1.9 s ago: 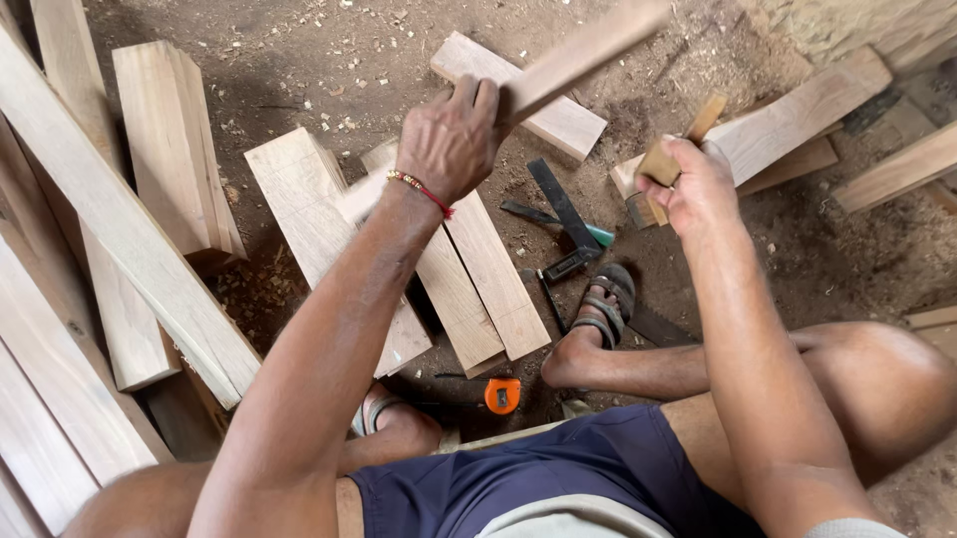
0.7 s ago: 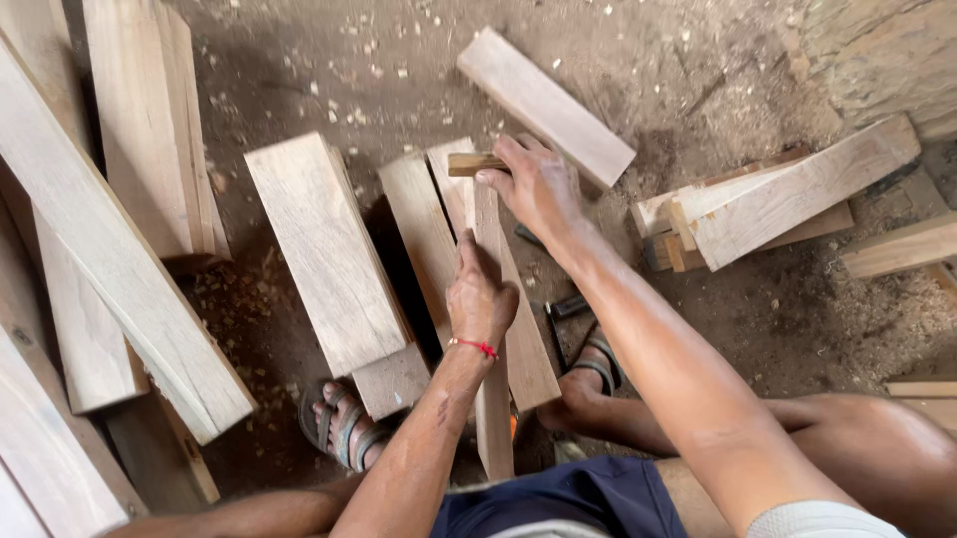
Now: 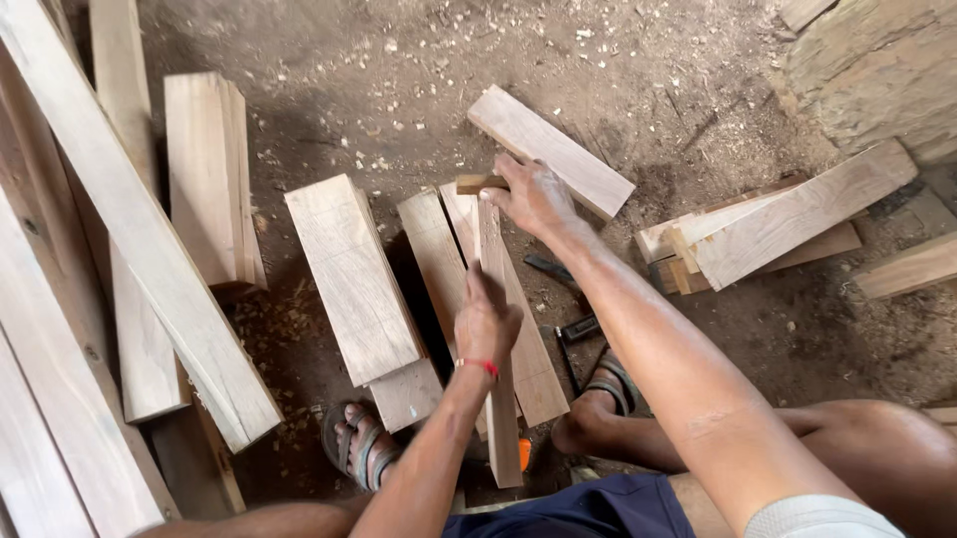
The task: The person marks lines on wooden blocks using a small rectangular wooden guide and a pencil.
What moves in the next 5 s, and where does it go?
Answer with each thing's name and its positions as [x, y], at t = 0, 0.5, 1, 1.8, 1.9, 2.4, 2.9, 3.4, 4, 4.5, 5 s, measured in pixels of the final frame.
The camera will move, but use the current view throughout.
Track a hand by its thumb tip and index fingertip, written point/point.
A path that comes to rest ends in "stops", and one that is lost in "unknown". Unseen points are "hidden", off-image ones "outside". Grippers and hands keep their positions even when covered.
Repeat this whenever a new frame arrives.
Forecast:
small wooden marking gauge: [484, 184] [540, 251] [484, 320] [491, 302] [479, 269] [521, 296] [733, 167] [679, 185] [647, 195] [651, 202] [657, 199]
pale wooden plank: [496, 336] [482, 243] [471, 212] [486, 200] [474, 201] [498, 216] [663, 162] [739, 164] [728, 172] stops
left hand: [506, 317]/[469, 264] [514, 280]/[459, 245] [512, 334]/[471, 297] [515, 340]/[473, 297] [514, 346]/[467, 291] [522, 369]/[488, 305] [514, 353]/[489, 311] [518, 355]/[491, 315] [514, 362]/[488, 325] [519, 366]/[492, 330] [519, 368]/[493, 331]
right hand: [481, 194]/[492, 178] [544, 253]/[554, 252] [490, 336]/[503, 314] [491, 310]/[504, 297] [480, 285]/[502, 266] [509, 263]/[522, 256] [693, 165]/[693, 166] [677, 166]/[690, 173] [640, 214]/[647, 178] [670, 238]/[637, 191] [684, 225]/[638, 192]

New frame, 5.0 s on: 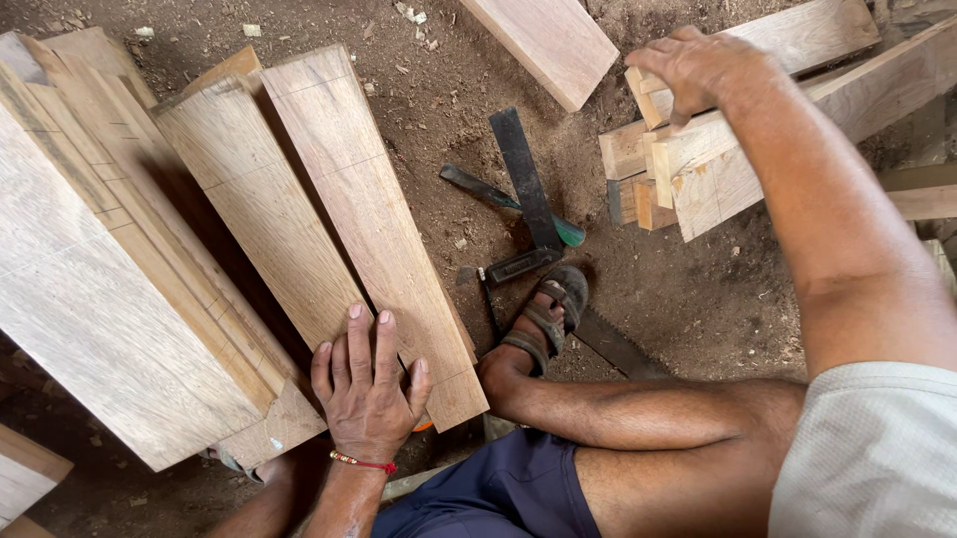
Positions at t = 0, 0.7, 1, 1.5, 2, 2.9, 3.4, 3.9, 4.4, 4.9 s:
small wooden marking gauge: [652, 81] [626, 53] [573, 59] [571, 169] [520, 382] [482, 193] [350, 162] [324, 68] [322, 47] [498, 204]
pale wooden plank with gray stain: [535, 30] [535, 30] [502, 10] [397, 203] outside outside outside outside outside outside
left hand: [420, 362]/[383, 319] [423, 358]/[386, 317] [428, 359]/[395, 315] [420, 372]/[380, 322] [397, 316]/[356, 262] [417, 289]/[340, 219] [402, 279]/[326, 203] [396, 285]/[316, 197] [405, 275]/[320, 196] [429, 322]/[360, 253]
right hand: [675, 133]/[628, 61] [628, 78]/[626, 23] [550, 107]/[590, 7] [518, 158]/[539, 127] [480, 386]/[488, 312] [471, 225]/[475, 164] [379, 172]/[362, 140] [331, 89]/[353, 54] [341, 69]/[364, 42] [509, 200]/[510, 183]

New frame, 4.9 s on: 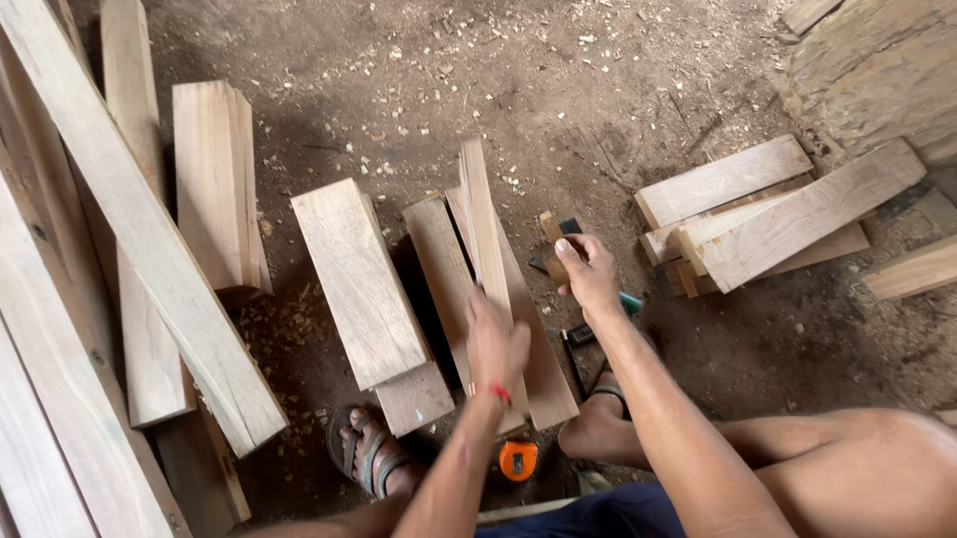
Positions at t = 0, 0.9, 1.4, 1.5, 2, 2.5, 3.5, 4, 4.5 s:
small wooden marking gauge: [555, 251] [486, 316] [486, 315] [481, 288] [553, 281] [566, 305] [670, 295] [568, 237] [466, 209]
pale wooden plank with gray stain: [489, 269] [475, 192] [472, 188] [475, 196] [477, 207] [475, 238] [510, 269] [485, 313] [478, 321]
left hand: [516, 328]/[472, 284] [511, 313]/[467, 278] [508, 310]/[465, 276] [510, 325]/[471, 279] [522, 332]/[492, 306] [558, 351]/[569, 364] [528, 298]/[483, 277] [506, 342]/[463, 319] [484, 273]/[459, 246]
right hand: [560, 243]/[561, 242] [493, 330]/[503, 303] [493, 325]/[499, 302] [488, 299]/[497, 277] [522, 284]/[547, 288] [533, 322]/[540, 299] [654, 278]/[656, 251] [582, 254]/[568, 223] [469, 216]/[482, 207]

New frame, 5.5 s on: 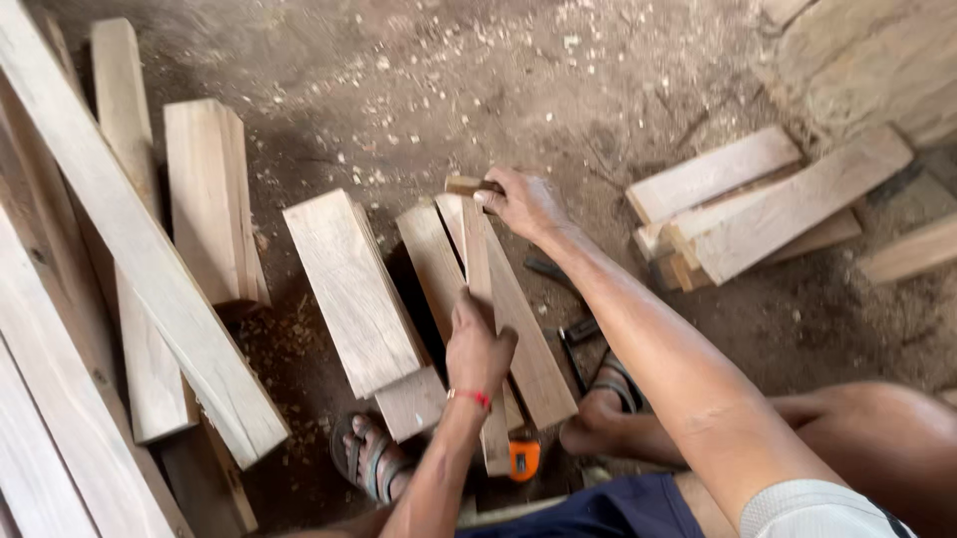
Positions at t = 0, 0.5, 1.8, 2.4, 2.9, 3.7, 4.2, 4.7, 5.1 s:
small wooden marking gauge: [476, 187] [518, 239] [457, 268] [508, 285] [568, 262] [621, 260] [594, 242] [596, 233] [573, 242]
pale wooden plank with gray stain: [484, 332] [464, 216] [456, 196] [477, 215] [547, 187] [723, 140] stops
short wide wooden board: [351, 293] [351, 293] [351, 293] [351, 293] [351, 293] [351, 293] [351, 293] [343, 269] [460, 271]
left hand: [500, 324]/[456, 281] [494, 293]/[449, 252] [489, 331]/[448, 289] [501, 350]/[469, 300] [520, 357]/[468, 309] [513, 347]/[485, 307] [375, 305]/[277, 294] [360, 303]/[307, 302] [458, 315]/[432, 292]
right hand: [477, 195]/[486, 186] [518, 241]/[524, 234] [461, 282]/[478, 261] [484, 266]/[494, 263] [547, 246]/[551, 242] [607, 236]/[615, 234] [588, 216]/[592, 221] [603, 217]/[591, 222] [587, 234]/[576, 234]

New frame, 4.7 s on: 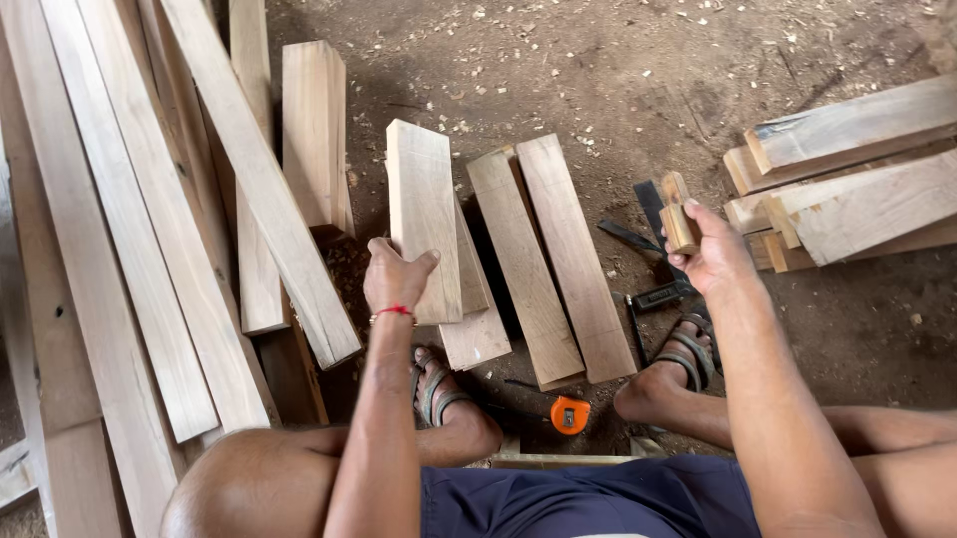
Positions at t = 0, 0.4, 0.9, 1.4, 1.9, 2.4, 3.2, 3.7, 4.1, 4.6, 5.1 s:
small wooden marking gauge: [679, 218] [651, 224] [647, 223] [646, 223] [647, 222] [629, 198] [552, 228] [549, 229] [573, 166] [599, 220] [543, 257]
short wide wooden board: [425, 221] [526, 236] [543, 229] [537, 230] [534, 225] [547, 251] [554, 252] [552, 258] [555, 258] [550, 181] [557, 167]
left hand: [435, 256]/[390, 250] [523, 278]/[502, 254] [513, 255]/[504, 249] [519, 251]/[559, 257] [529, 259]/[560, 258] [550, 302]/[526, 275] [568, 275]/[549, 238] [565, 280]/[536, 230] [574, 311]/[533, 263] [562, 270]/[519, 233] [555, 261]/[530, 224]
right hand: [689, 202]/[675, 207] [667, 217]/[656, 216] [661, 218]/[656, 218] [655, 221]/[652, 223] [654, 220]/[654, 223] [631, 206]/[634, 184] [556, 240]/[575, 224] [550, 239]/[569, 224] [578, 178]/[587, 175] [602, 222]/[609, 227] [545, 271]/[562, 256]

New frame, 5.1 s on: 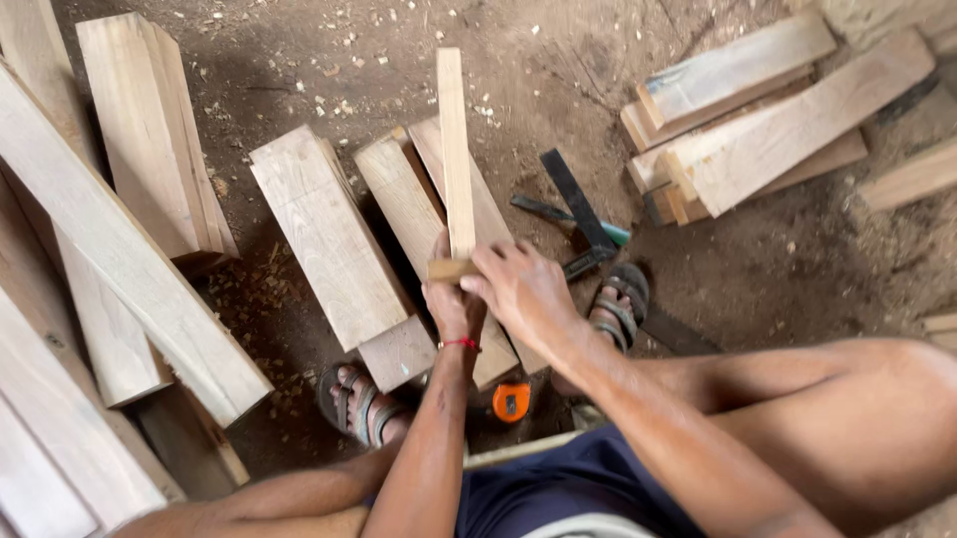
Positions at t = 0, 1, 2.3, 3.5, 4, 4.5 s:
small wooden marking gauge: [458, 271] [524, 218] [484, 228] [455, 192] [472, 170] [512, 205]
short wide wooden board: [456, 161] [455, 172] [472, 277] [474, 280] [469, 275] [462, 188]
left hand: [473, 264]/[439, 230] [483, 285]/[446, 256] [508, 326]/[449, 288] [480, 281]/[445, 233] [503, 316]/[445, 272] [511, 286]/[444, 243]
right hand: [463, 286]/[478, 264] [485, 224]/[515, 229] [469, 214]/[454, 224] [458, 199]/[475, 188] [480, 181]/[491, 177] [513, 213]/[527, 203]

